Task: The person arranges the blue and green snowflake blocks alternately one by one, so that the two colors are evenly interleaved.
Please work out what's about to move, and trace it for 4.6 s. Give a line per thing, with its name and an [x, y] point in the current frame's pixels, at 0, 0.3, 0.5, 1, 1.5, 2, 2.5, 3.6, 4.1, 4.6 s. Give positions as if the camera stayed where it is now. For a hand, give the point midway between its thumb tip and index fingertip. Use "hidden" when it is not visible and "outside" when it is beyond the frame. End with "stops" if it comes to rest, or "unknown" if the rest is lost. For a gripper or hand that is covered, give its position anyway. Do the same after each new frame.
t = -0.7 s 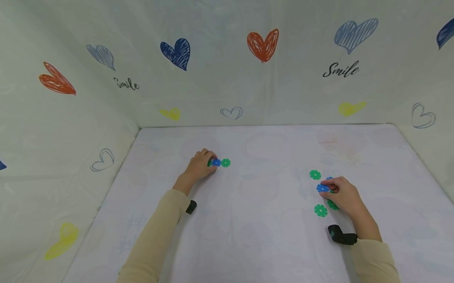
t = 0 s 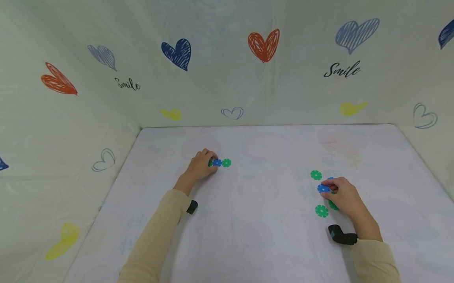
left hand: [214, 164] [215, 164] [214, 163] [218, 163] [223, 163] stops

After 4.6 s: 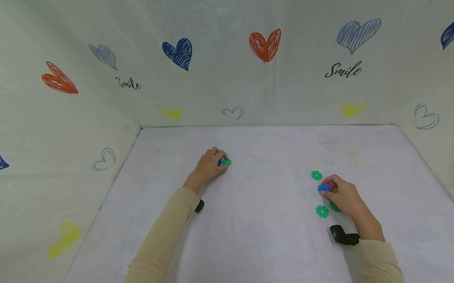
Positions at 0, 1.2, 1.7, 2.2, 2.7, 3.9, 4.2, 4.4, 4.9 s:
blue snowflake block: [323, 188] [258, 170] [244, 165] [238, 162] stops
right hand: [322, 190] [259, 170] [243, 165] [236, 162] stops

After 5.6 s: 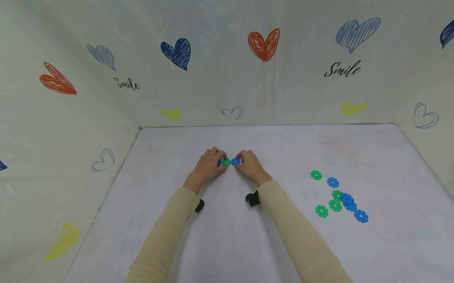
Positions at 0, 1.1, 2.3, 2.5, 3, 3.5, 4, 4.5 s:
right hand: [234, 162] [252, 161] [319, 173] [318, 175] stops

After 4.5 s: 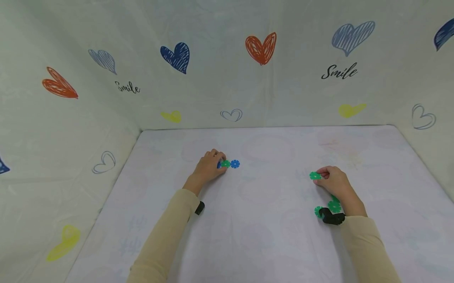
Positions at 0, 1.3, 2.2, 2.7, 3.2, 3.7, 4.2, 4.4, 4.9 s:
green snowflake block: [315, 175] [316, 175] [315, 176] [315, 176] [315, 176] [315, 176] [315, 176] [314, 175] [306, 172]
left hand: [223, 165] [231, 164] stops
right hand: [317, 179] [316, 179] [316, 179] [316, 179] [316, 179] [316, 179] [316, 178] [316, 178] [307, 173]

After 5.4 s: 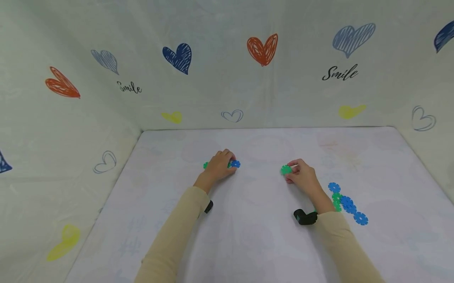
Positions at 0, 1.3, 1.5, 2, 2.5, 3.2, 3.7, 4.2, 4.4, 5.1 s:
green snowflake block: [286, 170] [252, 164] [249, 164] [247, 164] stops
right hand: [287, 171] [250, 165] stops

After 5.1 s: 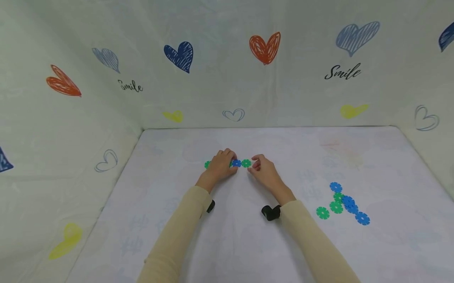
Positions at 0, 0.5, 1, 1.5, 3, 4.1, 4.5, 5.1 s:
right hand: [249, 165] [268, 175] [293, 185] [312, 195] [364, 212] [365, 220] stops

